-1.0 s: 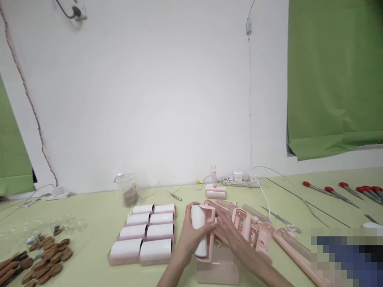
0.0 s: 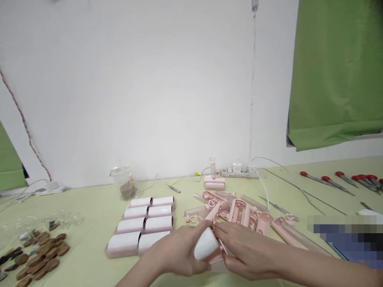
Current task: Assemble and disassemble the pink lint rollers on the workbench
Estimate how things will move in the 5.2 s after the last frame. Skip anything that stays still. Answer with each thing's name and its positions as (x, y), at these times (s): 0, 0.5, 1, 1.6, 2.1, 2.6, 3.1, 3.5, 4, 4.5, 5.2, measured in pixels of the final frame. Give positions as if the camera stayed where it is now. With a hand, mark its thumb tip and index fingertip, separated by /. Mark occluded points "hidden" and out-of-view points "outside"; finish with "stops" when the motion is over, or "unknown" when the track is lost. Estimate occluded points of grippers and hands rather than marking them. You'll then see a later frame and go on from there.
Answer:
white adhesive roll: (206, 245) (204, 235) (212, 235) (205, 254) (219, 265) (218, 264) (219, 263) (220, 268) (221, 278) (217, 284) (218, 284)
pink roller frame: (218, 251) (215, 221) (209, 221) (203, 243) (217, 251) (216, 251) (217, 252) (215, 259) (218, 264) (217, 275) (223, 270)
translucent roller cover: (220, 263) (220, 263) (220, 263) (208, 265) (220, 272) (220, 271) (222, 270) (224, 274) (225, 284) outside outside
translucent pink handle tube: (194, 211) (194, 211) (194, 211) (194, 211) (191, 210) (221, 240) (214, 243) (217, 243) (219, 243) (213, 241) (214, 241)
pink heart-loop handle cap: hidden hidden hidden hidden (188, 220) (188, 220) (188, 220) (188, 220) (188, 220) (191, 204) (211, 221)
left hand: (209, 268)/(216, 231) (211, 246)/(218, 230) unknown
right hand: (228, 254)/(215, 248) (226, 241)/(216, 226) (208, 222)/(201, 215) (208, 238)/(201, 235) (186, 206)/(186, 202) (230, 241)/(227, 241) (215, 244)/(216, 241) (218, 245)/(214, 241) (195, 221)/(204, 224) (189, 205)/(186, 203) (211, 230)/(206, 216)

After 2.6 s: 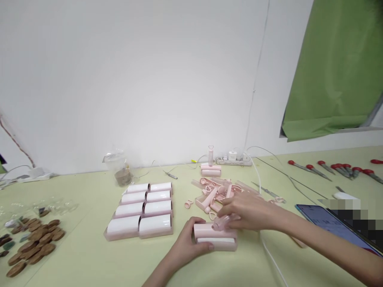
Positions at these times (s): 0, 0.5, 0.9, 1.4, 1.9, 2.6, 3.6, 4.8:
white adhesive roll: (216, 242) (217, 241) (218, 245) (219, 253) (219, 258) (218, 259) (218, 257) (225, 183)
pink roller frame: (214, 231) (216, 232) (213, 237) (216, 241) (219, 250) (223, 247) (223, 247) (227, 174)
translucent roller cover: (218, 247) (220, 247) (221, 250) (223, 258) (221, 261) (219, 265) hidden (223, 188)
translucent pink handle tube: (220, 222) (214, 224) (216, 224) (217, 224) (216, 224) (214, 223) (216, 225) (238, 160)
pink heart-loop handle cap: (189, 204) (189, 204) (189, 204) (189, 204) (190, 189) (214, 205) (215, 205) (253, 143)
left hand: (213, 248)/(205, 225) (214, 246)/(202, 216) (214, 252)/(202, 222) (215, 265)/(190, 216) (242, 246)/(222, 208) (225, 229)/(220, 231) (226, 221)/(222, 232) (163, 211)/(158, 202)
right hand: (229, 222)/(225, 222) (216, 225)/(216, 223) (219, 226)/(214, 222) (198, 206)/(205, 208) (189, 191)/(185, 189) (214, 213)/(208, 201) (205, 212)/(194, 229) (243, 145)/(239, 147)

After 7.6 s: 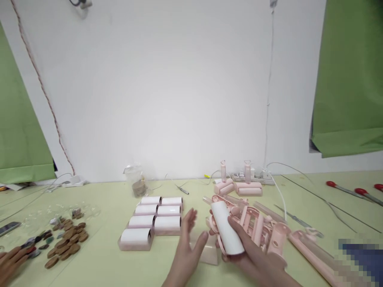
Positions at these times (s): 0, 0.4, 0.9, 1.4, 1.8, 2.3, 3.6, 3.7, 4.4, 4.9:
white adhesive roll: (227, 228) (221, 238) (221, 248) (211, 230) (213, 234) (213, 247) (200, 228) (204, 229) (205, 249) (215, 285)
round pink roll end plug: hidden (198, 213) (204, 222) hidden hidden hidden hidden hidden hidden hidden
pink roller frame: hidden hidden hidden hidden hidden hidden hidden (215, 223) (219, 251) outside
left hand: (204, 232)/(194, 211) (194, 210)/(197, 204) (204, 222)/(209, 215) (203, 231)/(202, 215) (209, 243)/(210, 227) (192, 214)/(204, 213) (195, 205)/(192, 206) (199, 207)/(198, 205) (224, 273)/(215, 241) outside/(220, 280)
right hand: (226, 217)/(218, 222) (220, 223)/(213, 228) (216, 231)/(210, 235) (231, 212)/(218, 211) (230, 217)/(217, 210) outside/(207, 214) unknown

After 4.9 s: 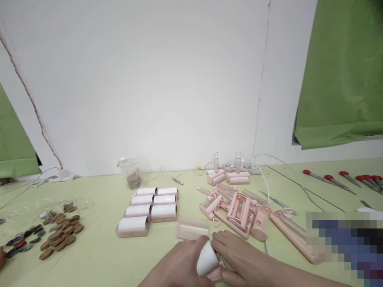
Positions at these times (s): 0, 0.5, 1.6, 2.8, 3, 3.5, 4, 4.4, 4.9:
white adhesive roll: (207, 259) (204, 259) (207, 253) (220, 260) (220, 259) (220, 259) (220, 258) (221, 259) (222, 262)
translucent roller cover: (192, 231) (192, 231) (201, 259) (211, 268) (213, 268) (214, 267) (217, 266) stops
pink roller frame: (216, 269) (215, 253) (207, 244) (219, 245) (219, 245) (219, 246) (216, 246) (218, 246) (219, 249)
translucent pink handle tube: (203, 191) (203, 191) (203, 191) (202, 190) (201, 190) (218, 225) (210, 228) (216, 229) (219, 229)
left hand: outside/(212, 254) (211, 276)/(216, 254) (213, 271)/(205, 243) (211, 267)/(204, 240) (212, 269)/(204, 240) (213, 267)/(204, 238) (213, 266)/(204, 239) (213, 266)/(203, 239) (214, 270)/(201, 244)
right hand: (220, 270)/(219, 265) (222, 265)/(218, 246) (207, 260)/(202, 249) (202, 195)/(201, 192) (199, 198)/(198, 194) (217, 222)/(213, 208) (212, 233)/(204, 224) (218, 235)/(213, 223) (215, 234)/(217, 226)

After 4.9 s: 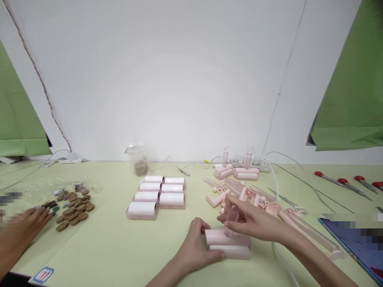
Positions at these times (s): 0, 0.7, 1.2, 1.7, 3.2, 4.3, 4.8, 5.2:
white adhesive roll: (229, 250) (223, 249) (218, 249) (221, 252) (225, 251) hidden hidden (213, 190)
translucent roller cover: (233, 255) (239, 263) (219, 255) (222, 257) (224, 257) hidden hidden (211, 196)
pink roller frame: (227, 238) (230, 254) (217, 237) (225, 240) (228, 240) hidden (229, 241) (216, 183)
translucent pink handle tube: (232, 219) (233, 222) (218, 222) (222, 219) (222, 221) (218, 218) (221, 223) (223, 169)
pink heart-loop handle cap: hidden hidden hidden hidden (222, 202) (224, 199) (221, 203) (231, 155)
left hand: (221, 256)/(209, 232) (248, 285)/(227, 258) (206, 257)/(204, 224) (242, 207)/(230, 218) (204, 194)/(229, 222) (213, 193)/(224, 216) (208, 195)/(223, 221) (190, 193)/(189, 184)

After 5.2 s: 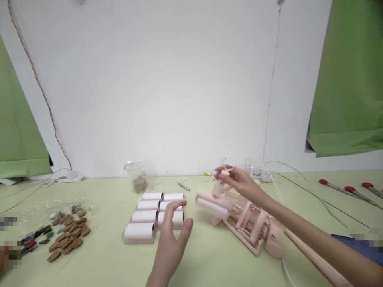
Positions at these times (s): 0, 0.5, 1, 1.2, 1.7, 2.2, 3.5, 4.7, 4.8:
white adhesive roll: (212, 207) (204, 184) stops
translucent roller cover: (211, 213) (204, 187) stops
pink roller frame: (215, 199) (205, 180) stops
translucent pink handle tube: (220, 185) (204, 172) stops
pink heart-loop handle cap: (226, 170) (203, 163) (203, 160) stops
white adhesive roll: (139, 231) (140, 232) (150, 241) (218, 244) (231, 228) (234, 224) (233, 251) (226, 241) (230, 243)
translucent roller cover: (138, 240) (137, 242) (150, 256) (215, 254) (228, 232) (214, 211) (215, 236) stops
left hand: (186, 214)/(185, 202) (148, 231)/(124, 222) (171, 254)/(145, 221) (222, 270)/(197, 203) (221, 204)/(215, 214) (202, 196)/(200, 196) (209, 224)/(216, 217) (224, 257)/(228, 237) (228, 262)/(227, 235)
right hand: (218, 175)/(214, 172) (198, 163)/(199, 158) (204, 229)/(196, 217) (221, 232)/(210, 220) (233, 214)/(222, 216) (236, 212)/(228, 213) (222, 230)/(220, 252) (232, 248)/(227, 210) (231, 250)/(230, 207)

